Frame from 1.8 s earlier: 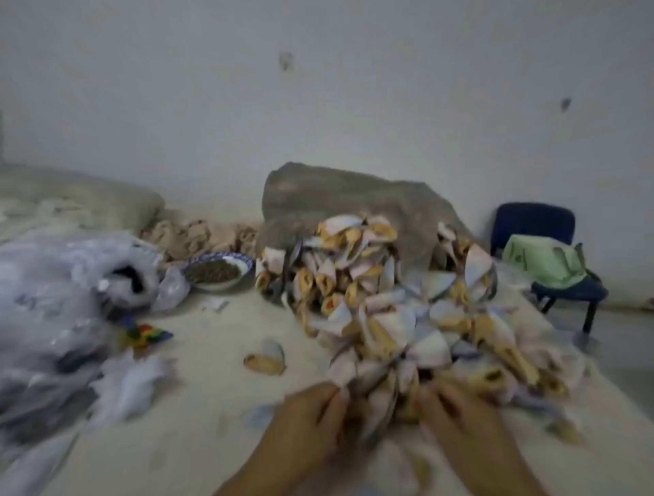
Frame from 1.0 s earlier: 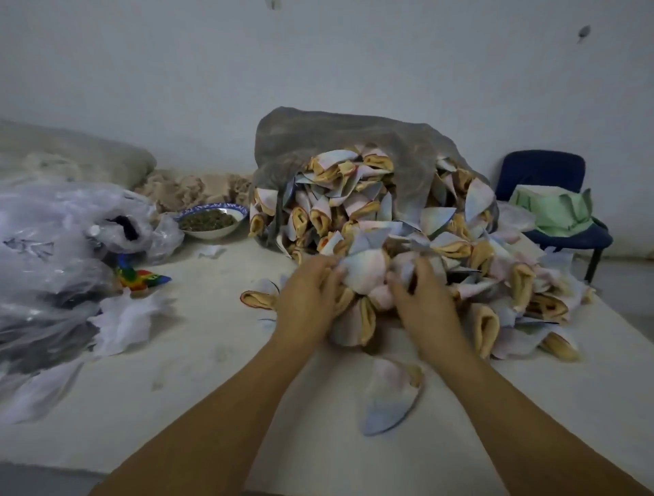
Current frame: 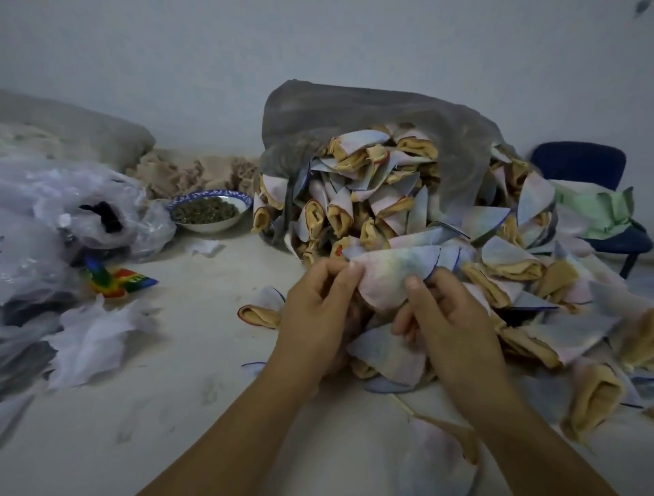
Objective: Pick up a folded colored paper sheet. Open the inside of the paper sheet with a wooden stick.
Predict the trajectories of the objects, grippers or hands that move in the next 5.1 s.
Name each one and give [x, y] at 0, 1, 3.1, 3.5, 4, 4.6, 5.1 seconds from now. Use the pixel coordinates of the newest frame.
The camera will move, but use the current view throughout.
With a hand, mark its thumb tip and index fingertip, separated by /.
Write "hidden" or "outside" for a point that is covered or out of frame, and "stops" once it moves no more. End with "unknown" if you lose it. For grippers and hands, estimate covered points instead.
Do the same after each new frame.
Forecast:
folded rainbow paper sheet with tan rim: [393, 274] [381, 277] [367, 279] [309, 270] [291, 279] stops
thin wooden stick: [404, 405] [404, 405] [404, 405] [401, 375] [397, 337] [392, 289] [374, 315]
left hand: [356, 261]/[366, 277] [374, 294]/[387, 287] [382, 291]/[387, 260] [307, 247]/[328, 249] [292, 246]/[308, 244] [275, 242]/[303, 250] [289, 244]/[307, 255]
right hand: [411, 275]/[399, 291] [406, 285]/[398, 281] [407, 265]/[381, 292] [392, 379]/[410, 383] unknown

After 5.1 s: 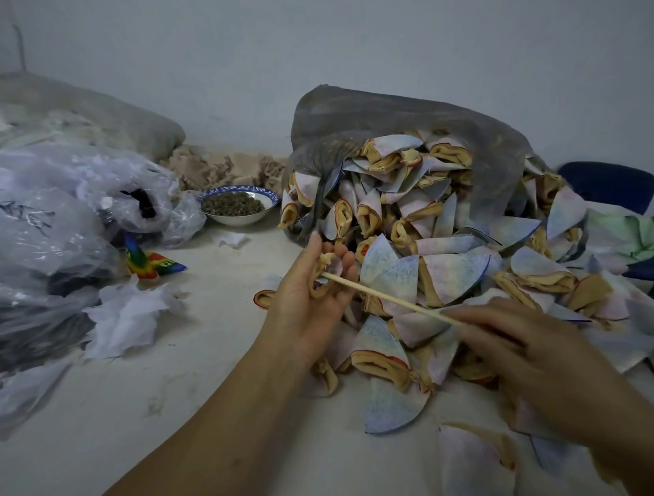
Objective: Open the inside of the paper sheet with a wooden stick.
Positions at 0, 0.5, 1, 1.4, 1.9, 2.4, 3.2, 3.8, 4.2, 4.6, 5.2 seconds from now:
folded rainbow paper sheet with tan rim: [325, 273] [329, 270] [319, 236] [339, 221] [314, 264] [320, 269] [315, 274] [339, 286] [342, 282] [338, 278] [350, 286]
thin wooden stick: [414, 308] [387, 314] [383, 291] [402, 282] [375, 308] [378, 312] [378, 317] [385, 316] [387, 310] [391, 309] [391, 319]
left hand: [325, 238]/[343, 249] [332, 239]/[339, 231] [395, 272]/[410, 271] [306, 218]/[349, 248] [296, 224]/[322, 227] [322, 239]/[331, 223] [315, 224]/[320, 244] [339, 248]/[343, 280] [350, 249]/[367, 258] [324, 235]/[342, 250] [334, 248]/[369, 269]
right hand: [467, 329]/[428, 315] [415, 343]/[391, 298] [406, 315]/[384, 329] [436, 321]/[399, 319] [408, 338]/[384, 323] [407, 340]/[385, 328] [409, 343]/[386, 334] [408, 336]/[387, 327] [413, 335]/[393, 327] [419, 331]/[404, 323] [406, 337]/[392, 334]

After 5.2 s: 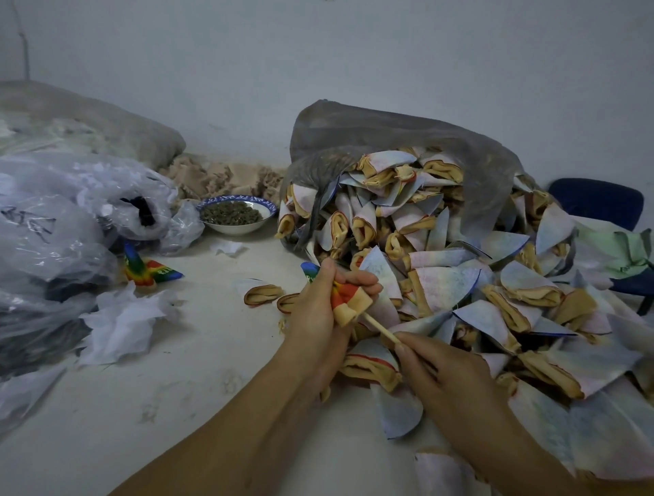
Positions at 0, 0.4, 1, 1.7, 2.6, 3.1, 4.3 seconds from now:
folded rainbow paper sheet with tan rim: [344, 297] [351, 297] [346, 296] [339, 284] [346, 264] [351, 263] [355, 297]
thin wooden stick: [382, 329] [395, 324] [384, 329] [390, 316] [405, 302] [402, 309] [404, 327]
left hand: [330, 259]/[363, 280] [349, 254]/[369, 253] [321, 254]/[373, 306] [310, 244]/[335, 244] [325, 252]/[338, 245] [337, 260]/[347, 252] [333, 240]/[372, 257]
right hand: [397, 348]/[384, 344] [419, 343]/[399, 342] [407, 344]/[389, 358] [420, 342]/[404, 346] [432, 334]/[420, 332] [420, 336]/[412, 337] [424, 348]/[405, 339]

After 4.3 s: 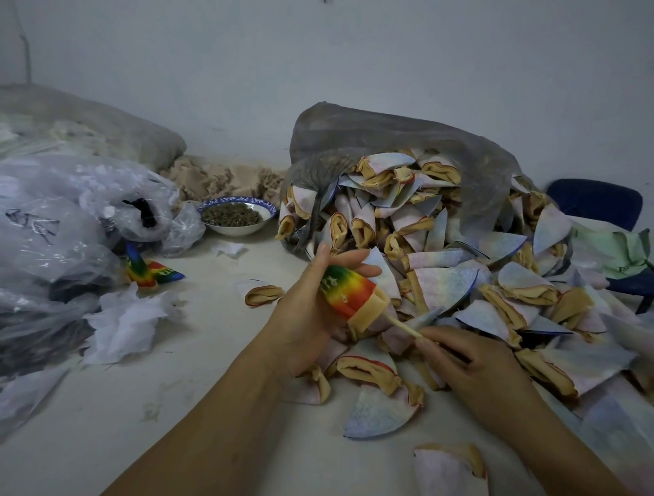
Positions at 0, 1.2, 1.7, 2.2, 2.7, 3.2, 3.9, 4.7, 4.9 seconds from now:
folded rainbow paper sheet with tan rim: [354, 297] [357, 279] [355, 282] [337, 274] [344, 278] [335, 277] [341, 280] [329, 265] [328, 265]
thin wooden stick: [403, 326] [404, 319] [390, 326] [395, 317] [422, 300] [408, 308] [420, 304] [392, 318] [391, 316]
left hand: [332, 241]/[371, 257] [331, 253]/[352, 240] [333, 258]/[352, 256] [325, 255]/[336, 256] [337, 260]/[343, 261] [353, 269]/[365, 261] [362, 270]/[364, 294] [335, 264]/[350, 263] [329, 262]/[345, 263]
right hand: [422, 346]/[403, 338] [418, 338]/[409, 340] [404, 341]/[389, 360] [425, 342]/[413, 358] [451, 322]/[441, 328] [437, 328]/[426, 332] [443, 319]/[435, 321] [424, 347]/[416, 337] [424, 345]/[419, 339]

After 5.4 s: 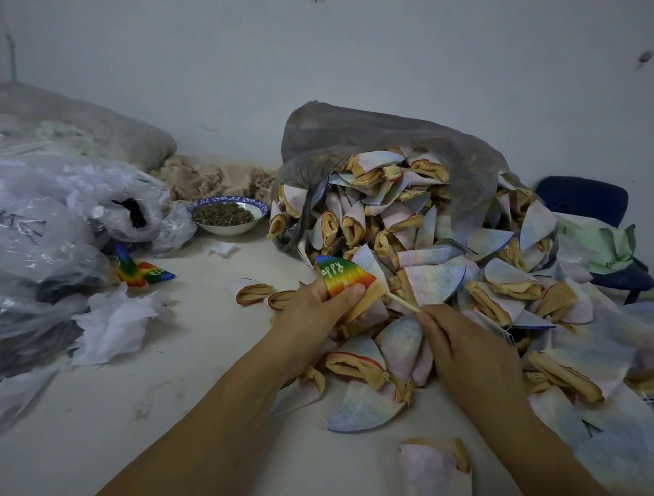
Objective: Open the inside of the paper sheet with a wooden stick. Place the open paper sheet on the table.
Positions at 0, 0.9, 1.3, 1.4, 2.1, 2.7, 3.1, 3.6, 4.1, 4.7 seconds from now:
folded rainbow paper sheet with tan rim: [349, 283] [296, 256] [381, 299] [379, 306] [382, 319] [382, 322] [252, 250] [223, 248] stops
thin wooden stick: [406, 305] [405, 297] [397, 272] [396, 274] [402, 271] [410, 267] [411, 267] [402, 272] [419, 264] [389, 272]
folded pastel paper sheet with tan rim: [362, 297] [362, 297] [362, 297] [362, 297] [362, 297] [362, 297] [362, 297] [360, 295] [385, 298] [370, 317]
left hand: [360, 284]/[367, 288] [301, 254]/[312, 255] [385, 298]/[395, 299] [384, 293]/[389, 283] [367, 279]/[382, 283] [374, 301]/[378, 296] [323, 258]/[328, 269] [340, 271]/[342, 280] [362, 271]/[373, 267] [359, 273]/[375, 288]
right hand: [427, 316]/[423, 322] [433, 326]/[422, 312] [401, 318]/[392, 319] [398, 319]/[393, 328] [402, 319]/[394, 325] [411, 315]/[396, 306] [414, 315]/[401, 303] [405, 314]/[397, 309] [416, 314]/[399, 320] [390, 326]/[378, 314]

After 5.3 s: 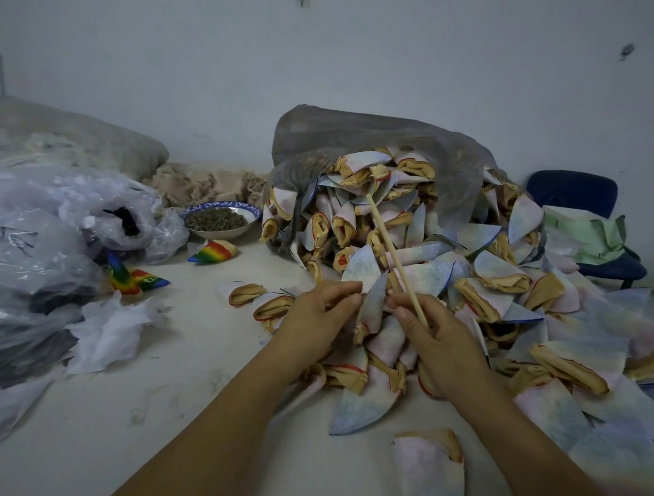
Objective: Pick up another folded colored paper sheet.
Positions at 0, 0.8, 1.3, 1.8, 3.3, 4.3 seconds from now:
thin wooden stick: [399, 266] [393, 264] [423, 252] [445, 255] [433, 259] [426, 259]
folded pastel paper sheet with tan rim: [372, 309] [381, 322] [393, 314] [399, 314] [391, 316] [381, 309]
left hand: [357, 292]/[365, 280] [382, 298]/[378, 310] [385, 302]/[385, 307] [381, 299]/[378, 308] [375, 294]/[381, 307] [372, 290]/[382, 298]
right hand: [396, 306]/[388, 298] [388, 307]/[385, 307] [400, 297]/[395, 308] [410, 290]/[402, 302] [400, 302]/[398, 316] [397, 298]/[386, 310]

